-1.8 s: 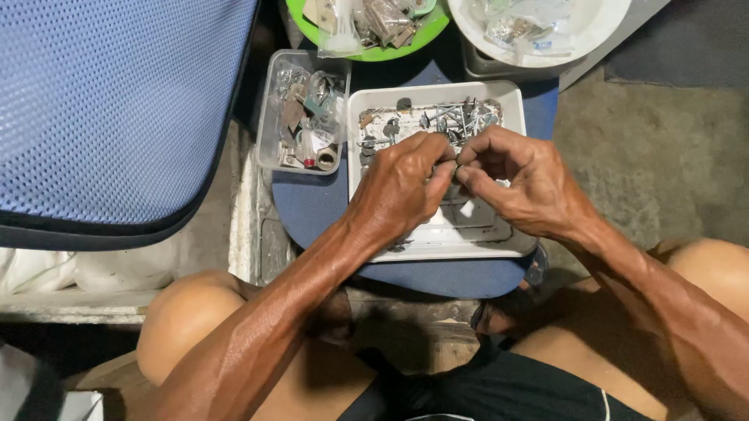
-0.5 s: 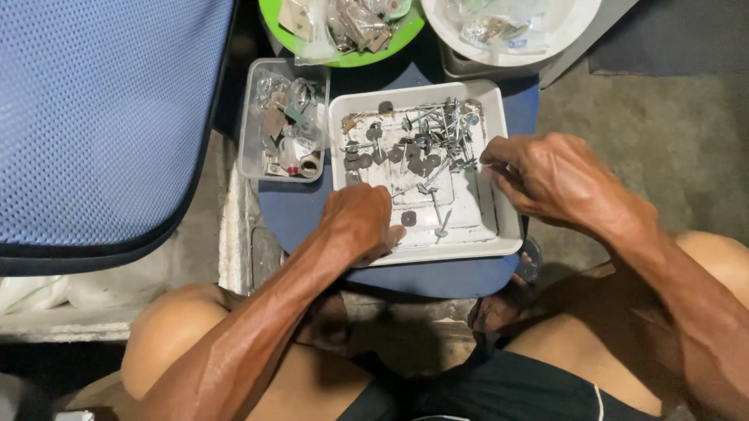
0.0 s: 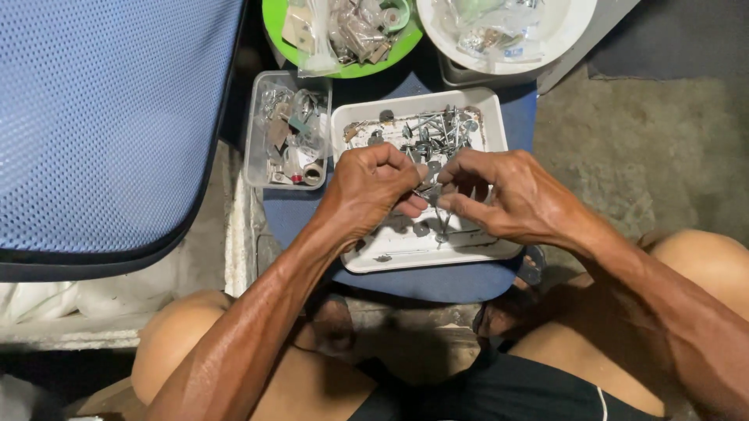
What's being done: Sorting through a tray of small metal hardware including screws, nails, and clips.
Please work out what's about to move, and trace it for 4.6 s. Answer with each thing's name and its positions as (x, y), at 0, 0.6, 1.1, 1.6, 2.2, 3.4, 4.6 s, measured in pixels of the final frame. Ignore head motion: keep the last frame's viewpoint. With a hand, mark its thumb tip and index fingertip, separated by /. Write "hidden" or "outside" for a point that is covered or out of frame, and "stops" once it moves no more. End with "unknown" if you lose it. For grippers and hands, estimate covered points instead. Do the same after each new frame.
silver roofing nail: (426, 196) (440, 172) (450, 156) (474, 202) hidden hidden hidden
left hand: (421, 173)/(420, 178) (430, 173)/(429, 173) (447, 154)/(441, 150) (430, 160)/(421, 154) (422, 165)/(426, 166) (431, 169)/(441, 169) (435, 178)/(433, 173)
right hand: (446, 200)/(445, 191) (451, 174)/(450, 158) (445, 166)/(451, 153) (488, 202)/(489, 202) (487, 189)/(470, 159) (470, 162)/(463, 143) (495, 169)/(488, 162)

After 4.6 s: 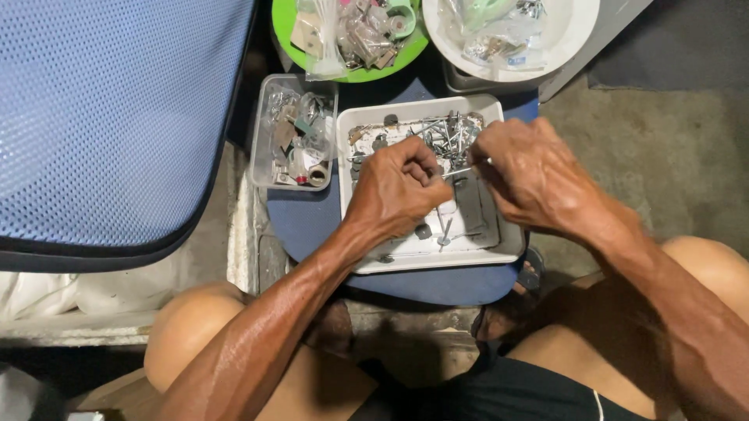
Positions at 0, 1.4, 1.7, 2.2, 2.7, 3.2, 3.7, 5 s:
silver roofing nail: (461, 171) (454, 168) (451, 181) (447, 171) (452, 175) (463, 223) hidden hidden
silver roofing nail: hidden hidden hidden hidden hidden hidden (461, 133) (459, 166)
left hand: (437, 184)/(435, 179) (437, 172)/(440, 180) (428, 180)/(440, 186) (427, 176)/(437, 177) (439, 179)/(437, 168) (419, 168)/(424, 150) (416, 172)/(421, 167) (440, 168)/(438, 178)
right hand: (496, 176)/(489, 169) (476, 171)/(468, 158) (467, 185)/(463, 172) (458, 173)/(458, 150) (458, 182)/(461, 173) (490, 175)/(482, 163) (468, 135)/(465, 131) (479, 165)/(478, 156)

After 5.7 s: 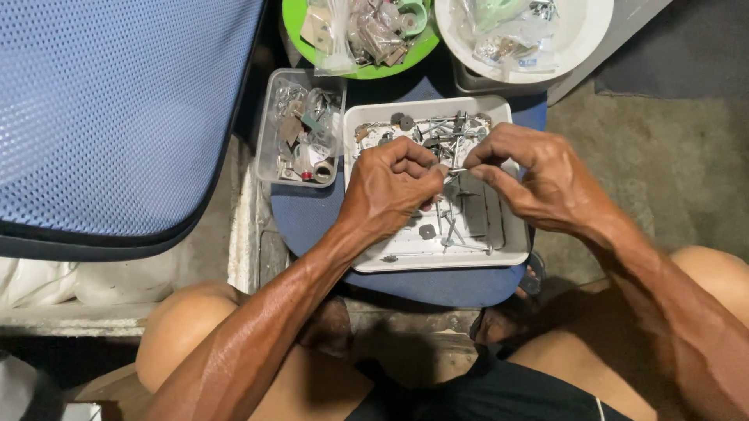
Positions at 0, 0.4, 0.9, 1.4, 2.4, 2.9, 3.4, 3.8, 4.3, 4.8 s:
silver roofing nail: (458, 171) (464, 192) hidden hidden hidden hidden hidden hidden hidden hidden
silver roofing nail: hidden hidden (446, 158) (469, 166) (458, 171) (468, 195) hidden hidden hidden hidden
silver roofing nail: hidden hidden hidden hidden hidden hidden (465, 170) (461, 167) (460, 170) (452, 194)
left hand: (444, 176)/(436, 168) (413, 173)/(413, 175) (426, 174)/(422, 169) (442, 174)/(448, 172) (466, 178)/(459, 157) (436, 166)/(437, 142) (459, 186)/(453, 180) (457, 179)/(456, 183) (448, 176)/(456, 181) (444, 195)/(453, 196)
right hand: (474, 170)/(476, 169) (491, 202)/(487, 198) (461, 178)/(454, 169) (486, 159)/(473, 150) (466, 174)/(466, 173) (487, 201)/(481, 196) (473, 165)/(482, 165) (468, 158)/(473, 166) (473, 162)/(469, 159) (458, 193)/(458, 186)

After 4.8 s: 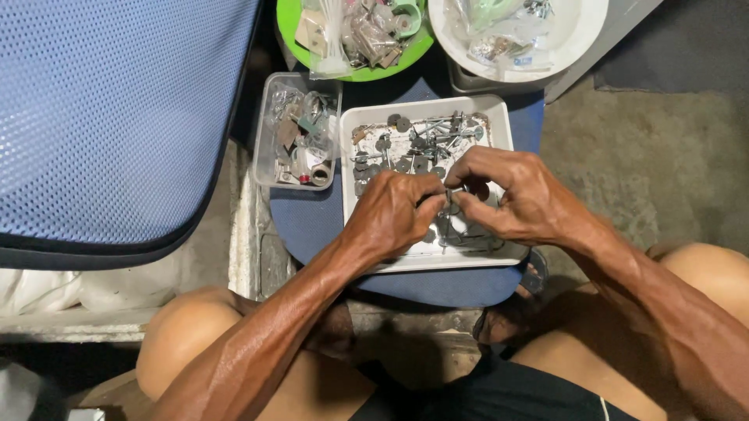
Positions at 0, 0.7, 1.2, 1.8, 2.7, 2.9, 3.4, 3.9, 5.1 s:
silver roofing nail: (448, 195) (469, 173) (465, 197) hidden hidden hidden hidden hidden hidden
silver roofing nail: hidden hidden hidden (445, 153) (459, 172) (459, 165) (456, 163) (460, 178) hidden
left hand: (440, 196)/(449, 198) (450, 174)/(444, 171) (430, 150)/(417, 140) (418, 164)/(424, 146) (437, 175)/(447, 179) (438, 174)/(447, 173) (446, 165)/(437, 161) (418, 139)/(419, 140) (434, 159)/(434, 165)
right hand: (453, 194)/(454, 188) (479, 177)/(479, 171) (481, 200)/(473, 196) (458, 161)/(456, 153) (457, 174)/(457, 160) (455, 172)/(455, 153) (469, 162)/(472, 156) (469, 179)/(468, 175) (480, 152)/(475, 140)

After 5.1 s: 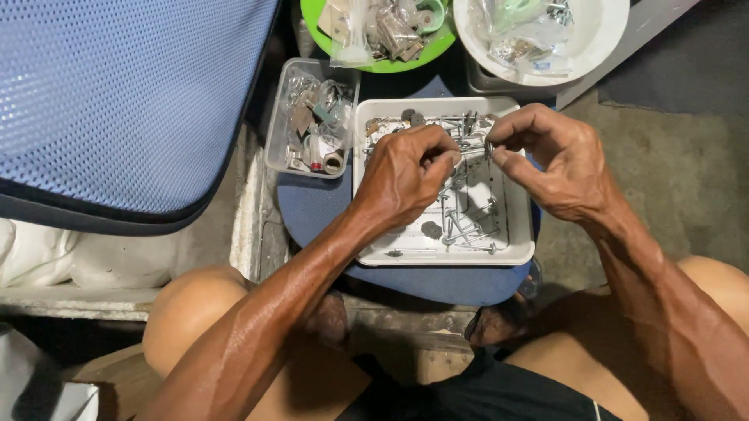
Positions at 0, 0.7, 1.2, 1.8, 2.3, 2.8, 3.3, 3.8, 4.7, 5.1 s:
silver roofing nail: hidden hidden hidden hidden hidden hidden (464, 142) (457, 153) (456, 161) (472, 149)
left hand: (453, 155)/(452, 161) (445, 162)/(455, 163) (468, 167)/(465, 164) (438, 146)/(429, 130) (429, 161)/(433, 146) (436, 163)/(457, 141) (432, 158)/(433, 160) (436, 158)/(442, 154) (445, 164)/(449, 164) (474, 154)/(468, 137)
right hand: (498, 152)/(494, 139) (466, 159)/(468, 144) (485, 161)/(489, 158) (486, 174)/(484, 170) (474, 156)/(470, 145) (470, 162)/(462, 155) (471, 139)/(469, 117) (470, 153)/(467, 138) (461, 167)/(462, 156) (467, 151)/(470, 149)

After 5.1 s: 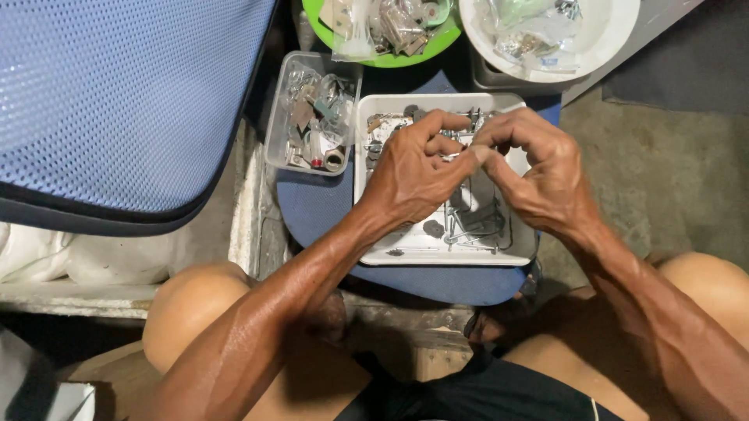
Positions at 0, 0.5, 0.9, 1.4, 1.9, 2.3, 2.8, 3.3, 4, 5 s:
silver roofing nail: (477, 147) (480, 175) hidden hidden hidden hidden hidden hidden hidden hidden
silver roofing nail: hidden hidden hidden (442, 134) (472, 151) (470, 151) (473, 146) (482, 177) hidden hidden
silver roofing nail: hidden hidden hidden hidden hidden hidden hidden hidden (435, 148) (455, 154)
dark rubber washer: hidden hidden hidden hidden (484, 152) (483, 149) (471, 141) hidden hidden hidden
left hand: (480, 153)/(473, 135) (447, 140)/(445, 138) (433, 127)/(436, 121) (428, 132)/(434, 125) (450, 155)/(466, 147) (447, 157)/(463, 156) (466, 157)/(472, 140) (455, 140)/(442, 132) (426, 121)/(432, 118) (460, 162)/(451, 149)
right hand: (472, 149)/(475, 148) (503, 168)/(505, 177) (470, 171)/(467, 173) (456, 160)/(452, 144) (493, 149)/(491, 136) (490, 158)/(489, 142) (481, 145)/(485, 142) (501, 170)/(506, 174) (438, 166)/(437, 153) (457, 154)/(454, 147)

